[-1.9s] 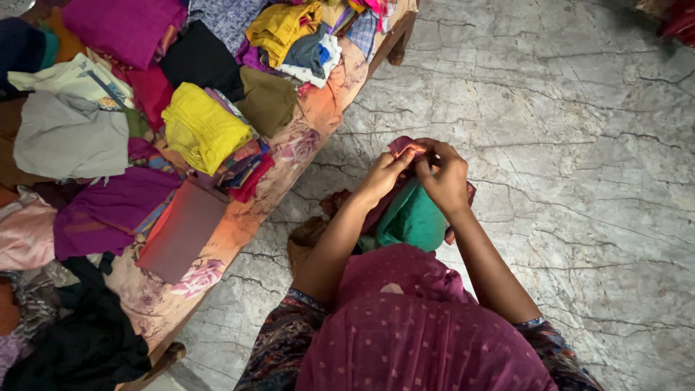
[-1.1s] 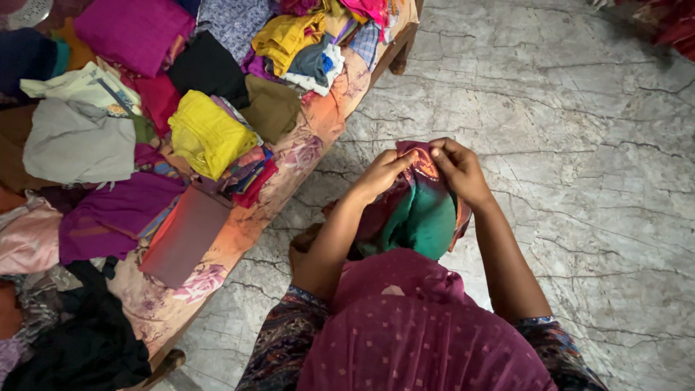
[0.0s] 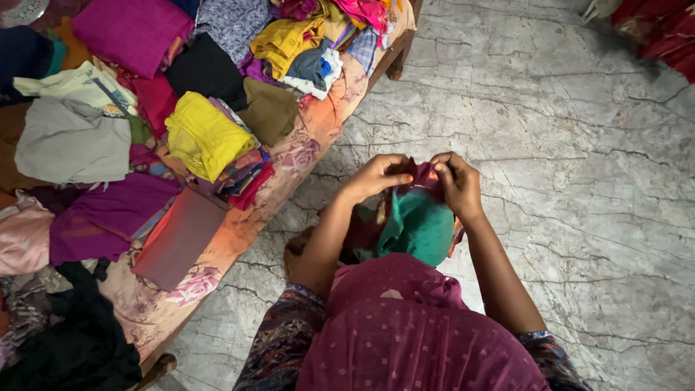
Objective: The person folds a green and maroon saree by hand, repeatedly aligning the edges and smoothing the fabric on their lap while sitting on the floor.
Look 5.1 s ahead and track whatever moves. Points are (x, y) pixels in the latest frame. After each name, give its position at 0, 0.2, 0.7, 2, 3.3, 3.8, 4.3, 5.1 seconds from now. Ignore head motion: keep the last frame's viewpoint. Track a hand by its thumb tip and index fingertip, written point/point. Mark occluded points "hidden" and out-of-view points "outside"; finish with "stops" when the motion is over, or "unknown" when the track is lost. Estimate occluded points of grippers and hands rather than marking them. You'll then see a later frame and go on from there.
green and maroon saree: (415, 219) (413, 221) (407, 217) (402, 193) (357, 213) (361, 200) (344, 213) (361, 176)
left hand: (412, 183)/(414, 173) (402, 176)/(401, 167) (396, 172)/(405, 167) (410, 96)/(413, 96) (252, 157)/(258, 153) (225, 200)/(227, 195) (234, 180)/(235, 176) (247, 139)/(248, 133)
right hand: (436, 165)/(433, 165) (429, 170)/(429, 168) (418, 181)/(415, 171) (425, 192)/(424, 186) (376, 202)/(370, 190) (419, 124)/(408, 120) (403, 170)/(403, 166) (480, 138)/(466, 141)

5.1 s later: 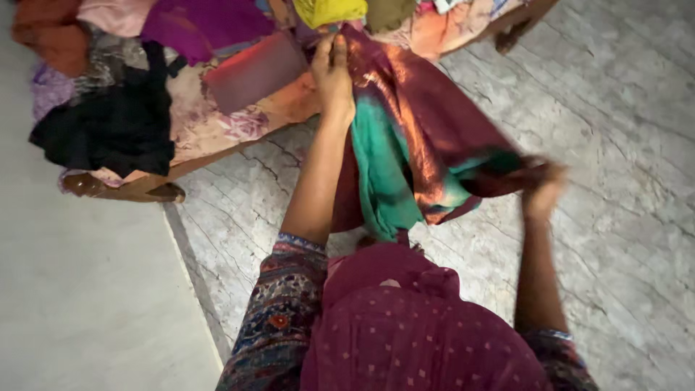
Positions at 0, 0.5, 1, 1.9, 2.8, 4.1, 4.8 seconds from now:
green and maroon saree: (418, 141) (437, 155) (415, 153) (385, 185) (423, 194) (415, 201) (403, 191)
left hand: (340, 41)/(344, 35) (448, 44)/(457, 46) (400, 61)/(408, 63) (272, 80)/(273, 79) (417, 143)/(418, 123) (430, 159)/(439, 153) (397, 137)/(404, 128)
right hand: (544, 171)/(527, 166) (434, 188)/(446, 176) (423, 173)/(448, 160) (483, 180)/(480, 176) (494, 156)/(489, 157) (451, 172)/(442, 167) (424, 143)/(427, 141)

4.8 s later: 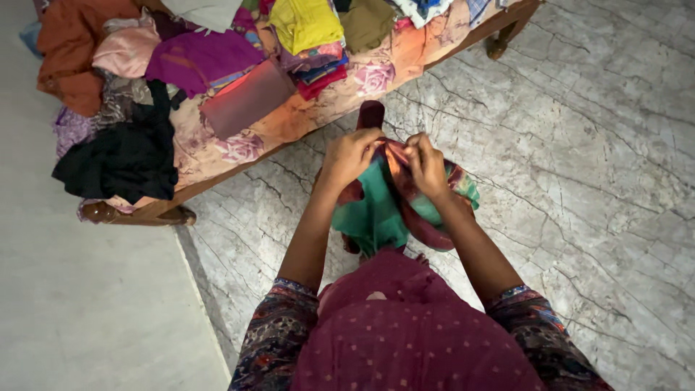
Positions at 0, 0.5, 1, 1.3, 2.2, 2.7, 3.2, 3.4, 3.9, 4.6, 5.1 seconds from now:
green and maroon saree: (389, 195) (407, 158) (389, 170) (383, 174) (369, 175) (378, 204) (412, 223) (412, 221) (394, 198) (370, 193) (339, 178)
left hand: (377, 144)/(383, 134) (311, 107)/(312, 103) (335, 91)/(337, 87) (362, 91)/(363, 86) (329, 87)/(327, 82) (319, 130)/(309, 126) (444, 203)/(439, 185) (436, 193)/(436, 187) (404, 137)/(404, 132) (358, 118)/(361, 110) (255, 30)/(257, 25)
right hand: (406, 147)/(409, 145) (642, 115)/(625, 111) (436, 207)/(434, 198) (412, 179)/(413, 169) (415, 187)/(419, 185) (458, 190)/(457, 198) (443, 192)/(438, 192) (440, 190)/(439, 180) (463, 173)/(475, 172) (395, 185)/(399, 186) (413, 207)/(420, 201)

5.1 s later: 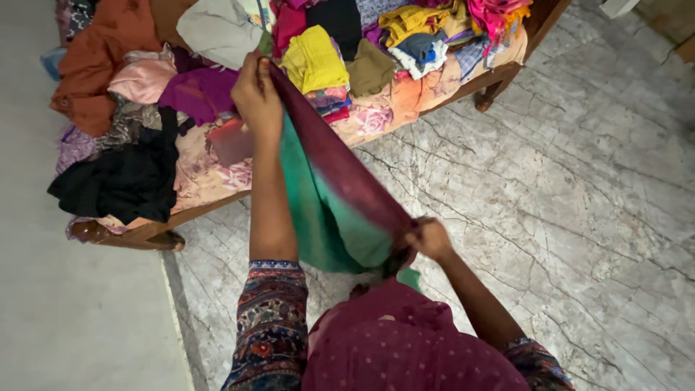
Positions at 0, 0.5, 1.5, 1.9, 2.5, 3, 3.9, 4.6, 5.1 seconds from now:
green and maroon saree: (337, 201) (420, 163) (383, 227) (383, 240) (416, 255) (418, 249) (409, 233) (406, 232) (417, 220)
left hand: (266, 61)/(268, 57) (267, 77)/(273, 80) (279, 141)/(277, 147) (295, 168)/(292, 172) (443, 223)/(445, 199) (435, 212)/(436, 199) (412, 177)/(413, 170) (399, 157)/(399, 157) (380, 152)/(379, 147)
right hand: (407, 233)/(414, 228) (653, 119)/(669, 101) (505, 219)/(502, 220) (498, 224)/(499, 226) (439, 222)/(439, 215) (455, 222)/(454, 206) (440, 231)/(437, 228) (441, 217)/(444, 211) (497, 174)/(500, 163)

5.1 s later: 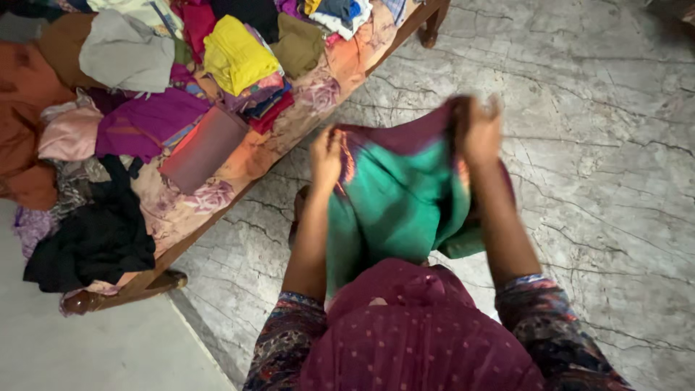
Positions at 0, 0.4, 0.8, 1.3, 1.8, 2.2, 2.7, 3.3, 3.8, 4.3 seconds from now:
green and maroon saree: (396, 190) (381, 191) (368, 197) (378, 208) (390, 210) (401, 223) (396, 217) (393, 216) (389, 194) (371, 207)
left hand: (339, 132)/(338, 126) (309, 122)/(313, 123) (302, 125)/(305, 124) (305, 148)/(303, 149) (361, 143)/(354, 135) (435, 179)/(432, 167) (405, 151)/(406, 150) (389, 148)/(399, 149) (296, 128)/(303, 122) (325, 135)/(335, 132)
right hand: (465, 118)/(465, 106) (387, 211)/(384, 193) (387, 196)/(388, 188) (475, 163)/(474, 159) (448, 158)/(448, 163) (431, 169)/(430, 168) (435, 175)/(430, 172) (413, 164)/(416, 145) (535, 155)/(535, 154) (390, 183)/(381, 171)

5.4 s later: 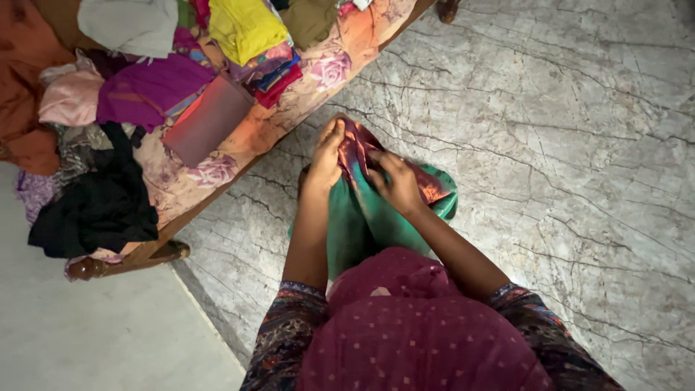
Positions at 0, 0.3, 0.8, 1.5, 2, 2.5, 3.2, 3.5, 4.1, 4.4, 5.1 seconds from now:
green and maroon saree: (371, 204) (373, 203) (377, 197) (374, 194) (391, 199) (396, 214) (403, 204) (398, 207) (395, 200) (384, 182) (352, 158)
left hand: (339, 122)/(349, 122) (340, 118)/(346, 127) (328, 111)/(336, 111) (328, 112)/(338, 115) (307, 126)/(313, 131) (377, 147)/(387, 131) (416, 142)/(415, 138) (410, 139)/(411, 139) (380, 129)/(391, 131) (306, 123)/(316, 125) (205, 119)/(215, 115)
right hand: (371, 170)/(372, 156) (378, 172)/(382, 166) (418, 189)/(414, 173) (404, 177)/(410, 160) (476, 157)/(477, 151) (429, 170)/(429, 168) (452, 162)/(452, 158) (432, 160)/(430, 151) (415, 149)/(412, 142) (484, 143)/(497, 126) (408, 41)/(397, 35)

